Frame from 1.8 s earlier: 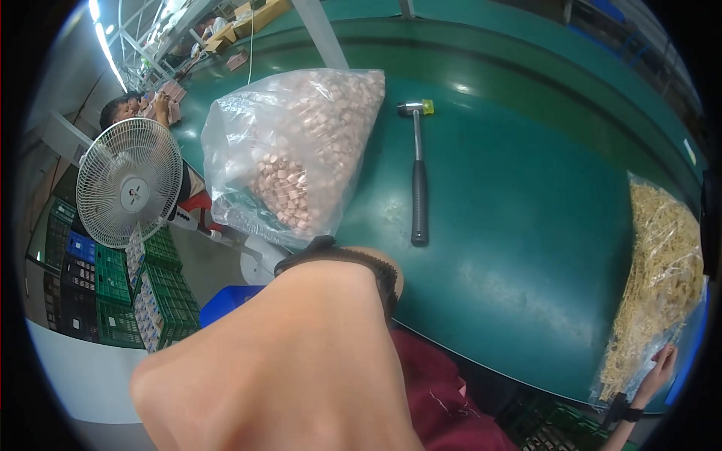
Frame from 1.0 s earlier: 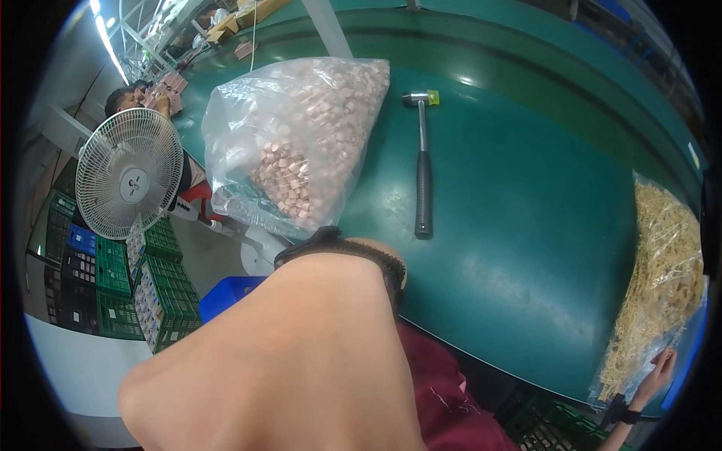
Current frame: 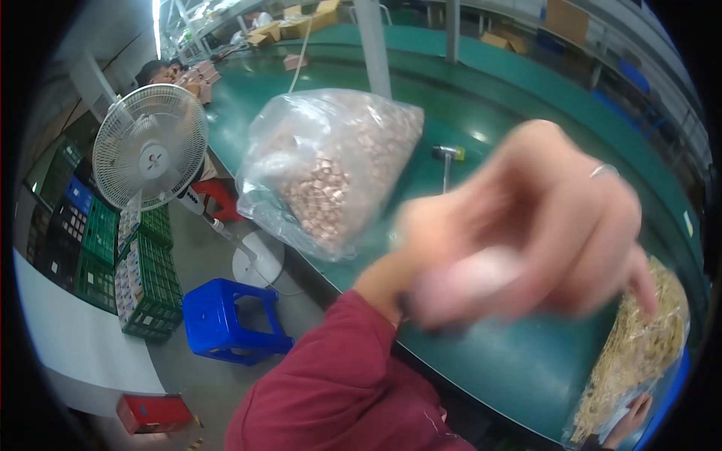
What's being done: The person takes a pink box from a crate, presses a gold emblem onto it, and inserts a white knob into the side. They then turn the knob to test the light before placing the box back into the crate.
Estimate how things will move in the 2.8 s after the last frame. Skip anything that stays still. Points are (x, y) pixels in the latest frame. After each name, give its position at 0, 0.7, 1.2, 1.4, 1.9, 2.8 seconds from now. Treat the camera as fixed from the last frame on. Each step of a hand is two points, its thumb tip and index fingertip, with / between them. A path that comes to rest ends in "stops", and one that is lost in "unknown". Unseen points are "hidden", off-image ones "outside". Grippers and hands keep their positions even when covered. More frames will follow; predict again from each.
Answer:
gold "Blessed" emblem: hidden (583, 281) (566, 284) (568, 284) stops
left hand: (445, 309)/(509, 319) (543, 281)/(542, 284) (542, 282)/(545, 290) (544, 285)/(546, 289) (543, 294)/(536, 293) (542, 282)/(537, 291)
right hand: (645, 395)/(638, 400) (583, 295)/(577, 303) (566, 299)/(562, 309) (575, 296)/(568, 308) (576, 295)/(571, 310) (575, 295)/(570, 302)

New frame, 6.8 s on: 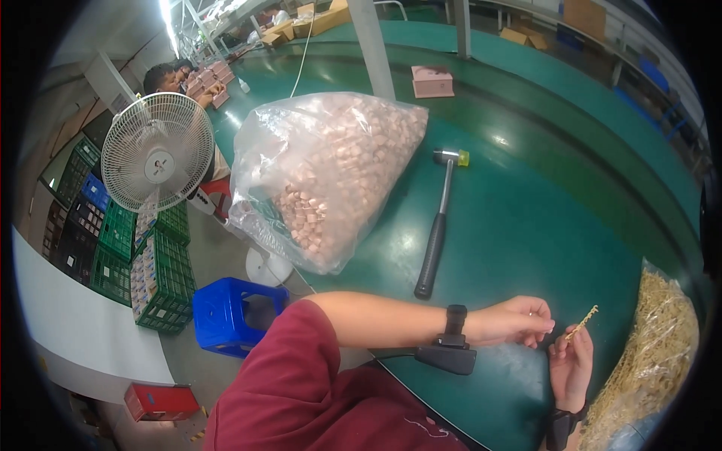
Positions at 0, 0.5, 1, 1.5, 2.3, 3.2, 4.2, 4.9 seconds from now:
pink box with a light: (432, 82) (432, 82) (432, 82) (432, 82) (432, 82) (502, 103) (533, 237) (551, 273)
gold "Blessed" emblem: (583, 321) (584, 321) (584, 320) (586, 320) (587, 266) (555, 238) (584, 252) (624, 280)

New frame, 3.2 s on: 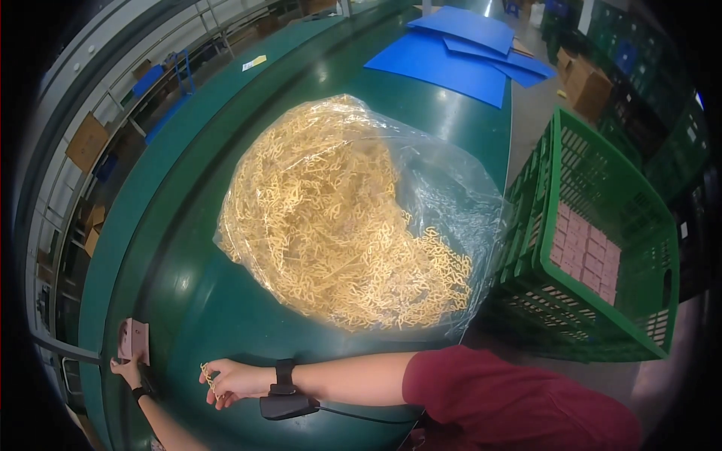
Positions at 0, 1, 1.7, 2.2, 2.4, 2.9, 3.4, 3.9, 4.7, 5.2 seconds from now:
pink box with a light: (134, 342) (206, 431) (219, 442) outside outside outside outside outside (221, 431) (227, 436)
gold "Blessed" emblem: (209, 379) (209, 357) (201, 364) (200, 428) (208, 433) (213, 425) (214, 419) (218, 422) (224, 414) (230, 424)
small whitish knob: hidden hidden (214, 446) (212, 441) (213, 440) (212, 443) (213, 443) (202, 437) (202, 435) (207, 440)
left hand: (134, 350)/(112, 354) (218, 430)/(168, 437) (249, 439)/(208, 442) (249, 439)/(208, 442) (251, 438)/(209, 441) (249, 441)/(207, 442) (249, 441)/(208, 442) (208, 441)/(200, 420) (217, 434)/(200, 417) (224, 441)/(207, 422)
right hand: (217, 395)/(203, 380) (214, 375)/(200, 348) (186, 362)/(187, 348) (205, 439)/(177, 406) (214, 441)/(185, 418) (211, 426)/(196, 406) (211, 422)/(196, 401) (216, 426)/(203, 410) (209, 406)/(211, 385) (222, 423)/(213, 398)

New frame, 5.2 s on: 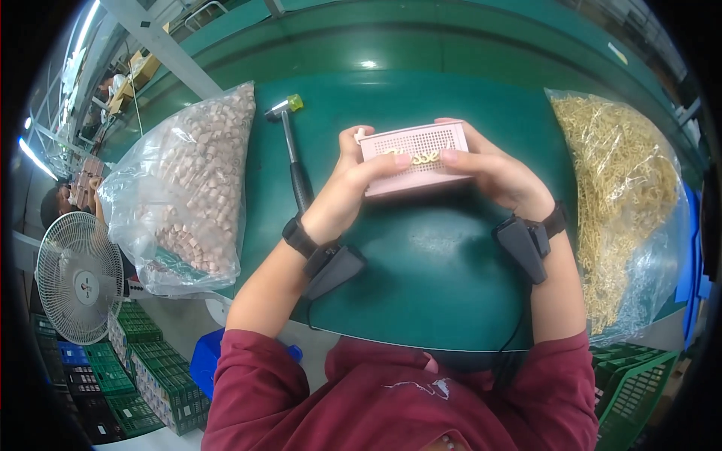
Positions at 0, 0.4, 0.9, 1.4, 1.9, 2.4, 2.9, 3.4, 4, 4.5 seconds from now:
pink box with a light: (415, 159) (413, 164) (409, 171) (421, 168) (415, 156) (413, 156) (418, 157) (402, 139) (438, 130) (437, 137)
gold "Blessed" emblem: (417, 158) (414, 161) (411, 168) (422, 167) (414, 154) (413, 156) (418, 155) (377, 124) hidden hidden
small whitish knob: (360, 134) (360, 134) (353, 133) (353, 135) (346, 132) (346, 130) (350, 132) (371, 138) (399, 147) (400, 155)
left hand: (403, 157)/(374, 129) (410, 169)/(375, 126) (402, 173)/(367, 125) (405, 165)/(365, 126) (396, 152)/(359, 124) (392, 161)/(359, 121) (396, 164)/(362, 125) (361, 143)/(379, 127) (400, 159)/(399, 135) (400, 162)/(401, 144)
right hand: (441, 149)/(432, 128) (429, 161)/(432, 125) (425, 166)/(428, 122) (442, 163)/(432, 117) (440, 143)/(434, 119) (438, 144)/(436, 117) (452, 134)/(435, 123) (447, 169)/(447, 120) (466, 159)/(464, 126) (456, 169)/(442, 143)

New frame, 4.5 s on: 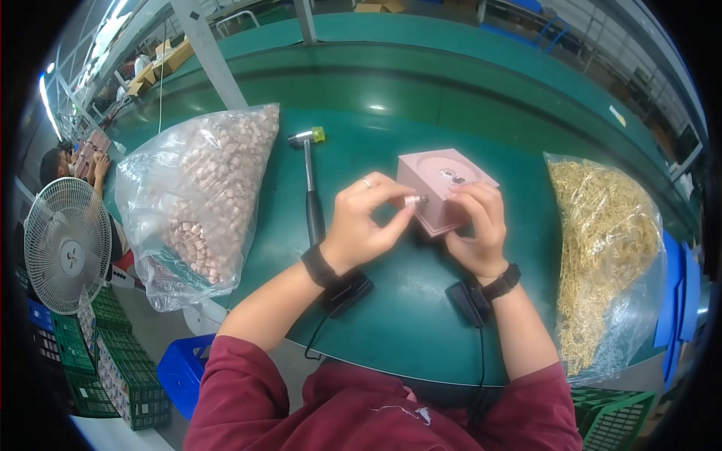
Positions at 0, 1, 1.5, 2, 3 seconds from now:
left hand: (411, 208)/(414, 192) (413, 215)/(415, 197) (416, 211)/(415, 194) (412, 203)/(410, 196) (408, 210)/(399, 201)

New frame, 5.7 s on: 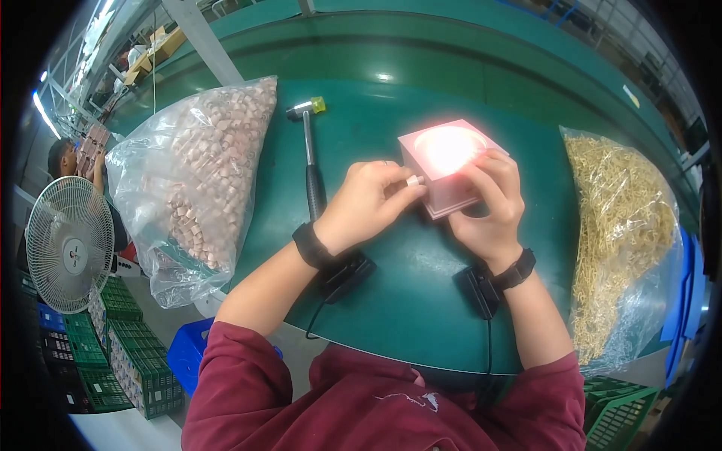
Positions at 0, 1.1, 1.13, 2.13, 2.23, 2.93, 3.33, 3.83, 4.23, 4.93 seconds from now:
pink box with a light: (450, 167) (419, 193) (417, 195) (445, 167) (443, 168) (438, 176) (441, 174) (443, 172) (442, 174) (418, 201)
small whitish knob: (415, 180) hidden hidden (433, 168) (429, 173) (409, 186) hidden hidden hidden (381, 224)
left hand: (418, 191)/(417, 182) (358, 141)/(401, 145) (354, 141)/(404, 148) (423, 186)/(430, 161) (421, 182)/(430, 161) (408, 169)/(399, 188) (411, 181)/(398, 192) (415, 179)/(404, 175) (406, 168)/(406, 152) (340, 144)/(392, 148)
right hand: (459, 194)/(464, 170) (437, 222)/(432, 197) (435, 225)/(428, 199) (450, 197)/(483, 162) (449, 199)/(479, 163) (445, 207)/(457, 179) (446, 206)/(461, 176) (445, 202)/(470, 170) (447, 205)/(465, 173) (431, 238)/(420, 215)

